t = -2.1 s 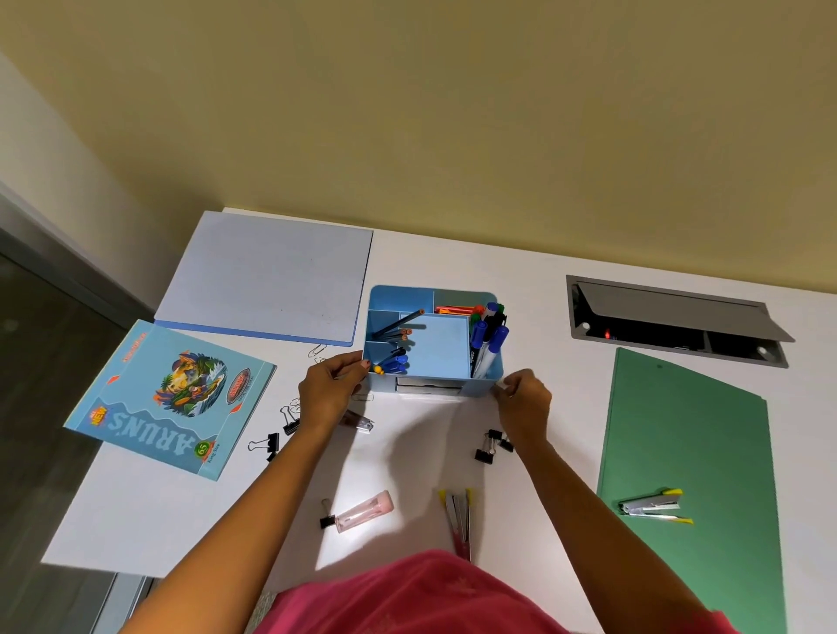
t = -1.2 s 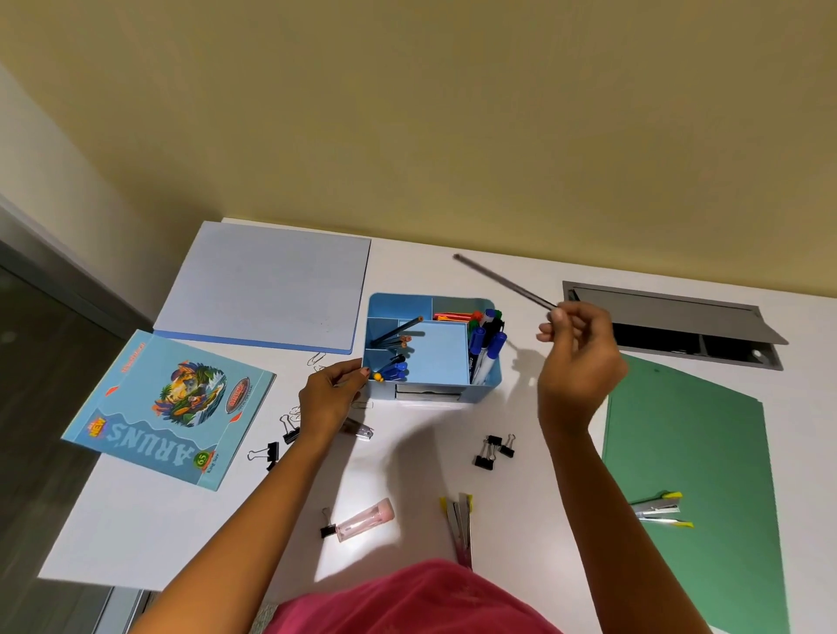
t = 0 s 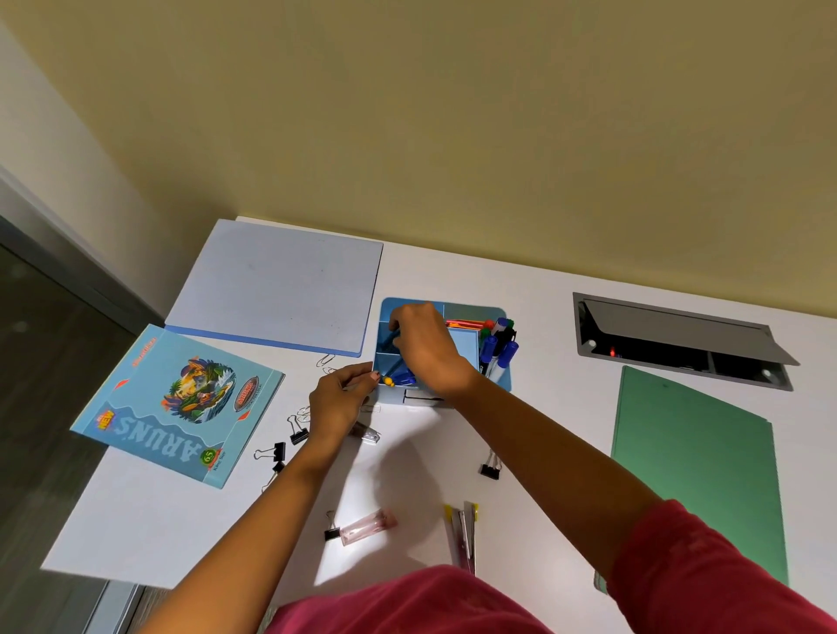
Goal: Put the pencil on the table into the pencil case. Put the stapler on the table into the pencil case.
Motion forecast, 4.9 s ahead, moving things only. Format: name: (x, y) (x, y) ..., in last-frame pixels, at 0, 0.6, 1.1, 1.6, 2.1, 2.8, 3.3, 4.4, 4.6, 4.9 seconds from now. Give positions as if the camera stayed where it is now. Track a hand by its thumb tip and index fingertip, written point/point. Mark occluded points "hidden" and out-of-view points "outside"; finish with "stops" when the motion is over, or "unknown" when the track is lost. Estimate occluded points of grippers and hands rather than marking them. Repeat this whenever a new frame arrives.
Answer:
pink tube: (368, 527) (368, 527) (368, 527) (368, 527) (368, 527) (398, 348) hidden (387, 342) stops
left hand: (378, 373)/(372, 366) (379, 372)/(373, 366) (377, 374)/(373, 365) (342, 414)/(357, 412) (319, 477)/(329, 474) (352, 400)/(358, 391) (373, 367)/(370, 363) (372, 369)/(370, 364) stops
right hand: (406, 337)/(397, 327) (392, 332)/(398, 335) (549, 363)/(538, 354) (519, 465)/(510, 457) (391, 521)/(378, 494) (428, 356)/(422, 338) (384, 327)/(378, 299) (455, 406)/(455, 402) (459, 468)/(472, 463) (446, 509)/(471, 478)

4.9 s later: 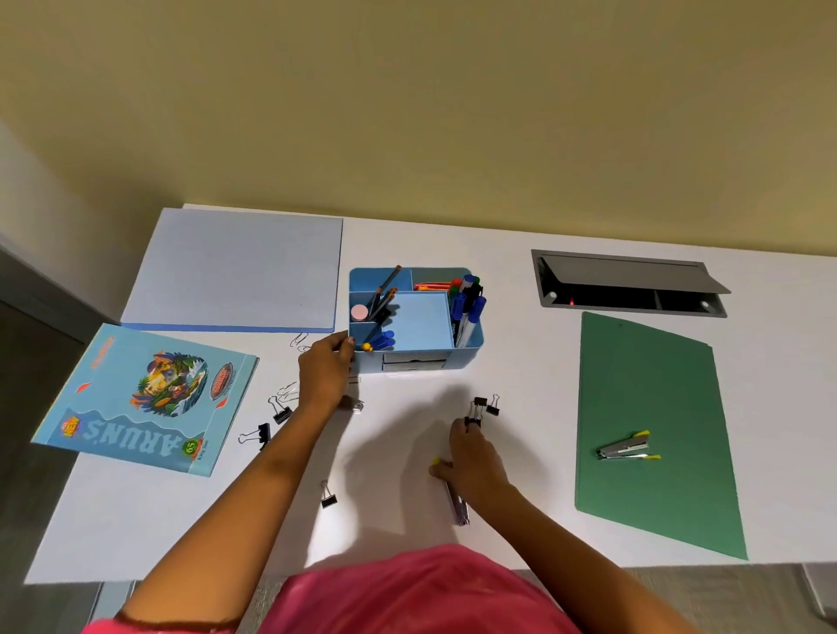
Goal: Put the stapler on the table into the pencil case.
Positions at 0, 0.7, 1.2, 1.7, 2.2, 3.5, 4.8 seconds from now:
silver stapler with yellow tips: (454, 494) (468, 382) (472, 286) (412, 259) (404, 278) stops
silver stapler with yellow tips: (626, 448) (626, 448) (626, 448) (626, 448) (626, 448) (626, 448) (557, 318)
left hand: (347, 338)/(351, 338) (389, 306)/(395, 268) (398, 308)/(378, 278) (346, 320)/(338, 307) (349, 328)/(344, 311) (351, 328)/(345, 312) (352, 328)/(348, 321)
right hand: (435, 462)/(455, 431) (469, 366)/(478, 351) (462, 283)/(469, 261) (405, 271)/(407, 242) (408, 296)/(401, 273) (545, 360)/(542, 346) (546, 322)/(579, 297)

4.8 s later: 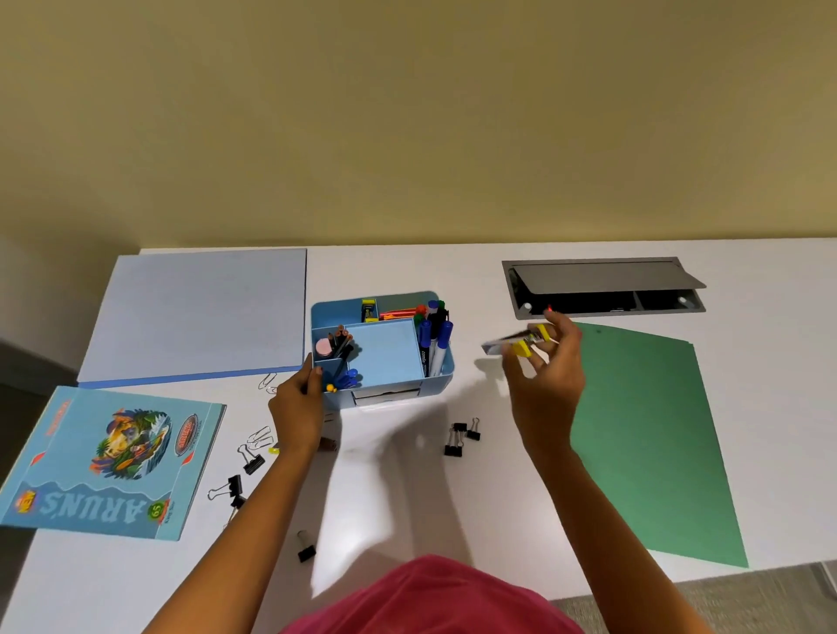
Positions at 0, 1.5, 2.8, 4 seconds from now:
silver stapler with yellow tips: (519, 342) (350, 309) stops
silver stapler with yellow tips: (324, 444) (324, 444) (297, 444) (338, 299)
left hand: (315, 367)/(313, 359) (312, 366)/(305, 355) (241, 428)/(258, 413) (312, 378)/(308, 344)
right hand: (510, 347)/(541, 317) (355, 293)/(352, 282) (313, 433)/(299, 444) (330, 313)/(328, 289)

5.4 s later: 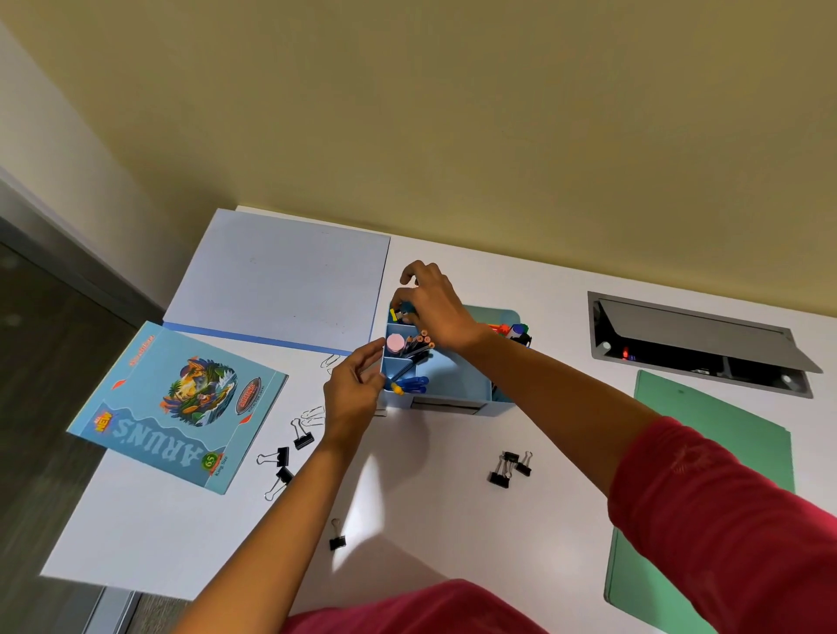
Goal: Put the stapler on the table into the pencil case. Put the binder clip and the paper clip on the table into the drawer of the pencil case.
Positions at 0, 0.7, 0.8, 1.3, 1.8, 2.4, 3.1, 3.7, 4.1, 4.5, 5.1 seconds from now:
silver stapler with yellow tips: (403, 312) (413, 310) (405, 311) (406, 313) (412, 315) (420, 313) stops
clear plastic drawer: (445, 407) (445, 407) (445, 407) (445, 407) (445, 407) (445, 407) (447, 409) (452, 434) (453, 439) stops
left hand: (382, 371)/(382, 339) (381, 372)/(383, 340) (381, 371)/(382, 340) (382, 372)/(382, 340) (381, 374)/(382, 340) (379, 376)/(382, 340) (382, 375)/(380, 343) (390, 415)/(399, 436) (413, 434)/(424, 449) (413, 445)/(423, 459) (413, 443)/(423, 456)
right hand: (410, 314)/(399, 304) (421, 312)/(412, 309) (419, 313)/(401, 300) (409, 315)/(413, 303) (426, 305)/(417, 304) (479, 359)/(472, 360) (445, 422)/(439, 406) (443, 470)/(443, 452) (522, 478)/(512, 459) (533, 490)/(528, 480) (524, 466)/(525, 462)

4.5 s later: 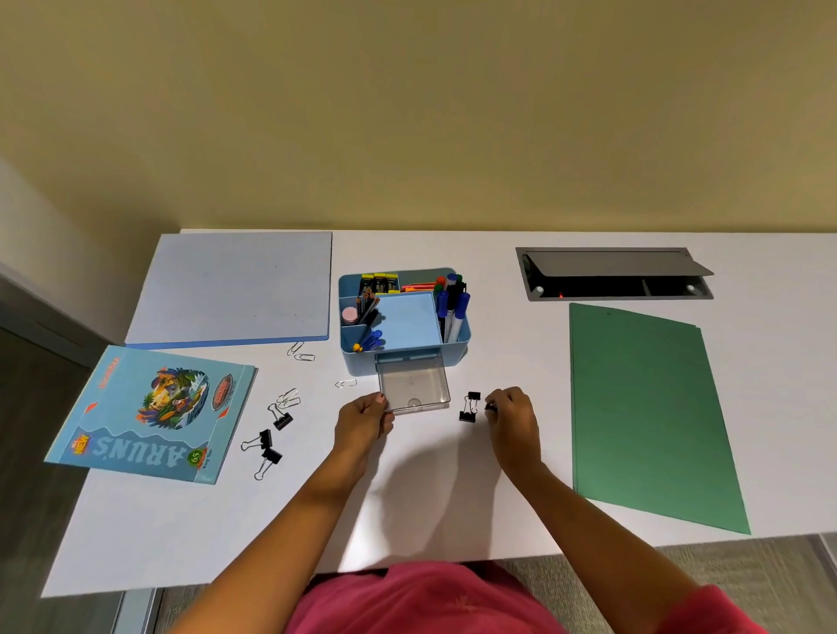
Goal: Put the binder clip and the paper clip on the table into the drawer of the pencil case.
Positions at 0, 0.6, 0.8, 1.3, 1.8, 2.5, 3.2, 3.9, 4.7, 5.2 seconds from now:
black binder clip: (492, 408) (475, 389) (429, 376) (404, 385) stops
black binder clip: (473, 396) hidden hidden hidden (471, 396) (428, 374) (414, 379) stops
black binder clip: (467, 416) (467, 416) (467, 416) (467, 416) (467, 416) (463, 415) (460, 415) (439, 384) (421, 366) (421, 366)
left hand: (381, 397)/(392, 406) (381, 395)/(392, 404) (379, 392)/(393, 403) (378, 391)/(388, 402) (378, 392)/(387, 400) (378, 391)/(385, 399) (379, 391)/(387, 400) (380, 390)/(389, 399) (377, 375)/(384, 387) (376, 373)/(384, 385)
right hand: (498, 419)/(491, 411) (479, 390)/(478, 385) (429, 378)/(434, 363) (468, 374)/(457, 373) (486, 414)/(471, 402) (433, 375)/(427, 366) (458, 424)/(462, 405) (442, 391)/(435, 377) (390, 449)/(379, 446) (348, 475)/(334, 478)

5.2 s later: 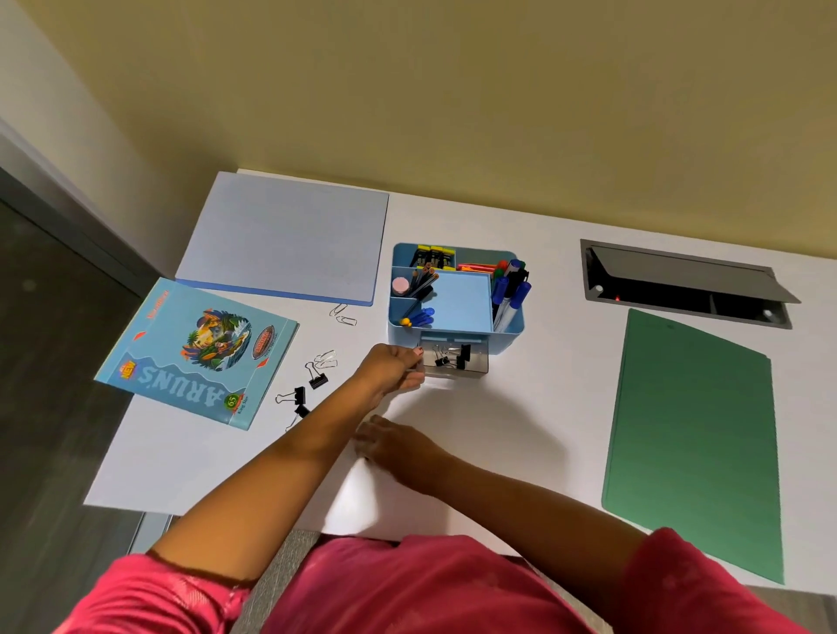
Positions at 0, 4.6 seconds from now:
left hand: (419, 351)/(425, 364) (298, 410)/(296, 407)
right hand: (376, 446)/(362, 446) (339, 390)/(328, 384)

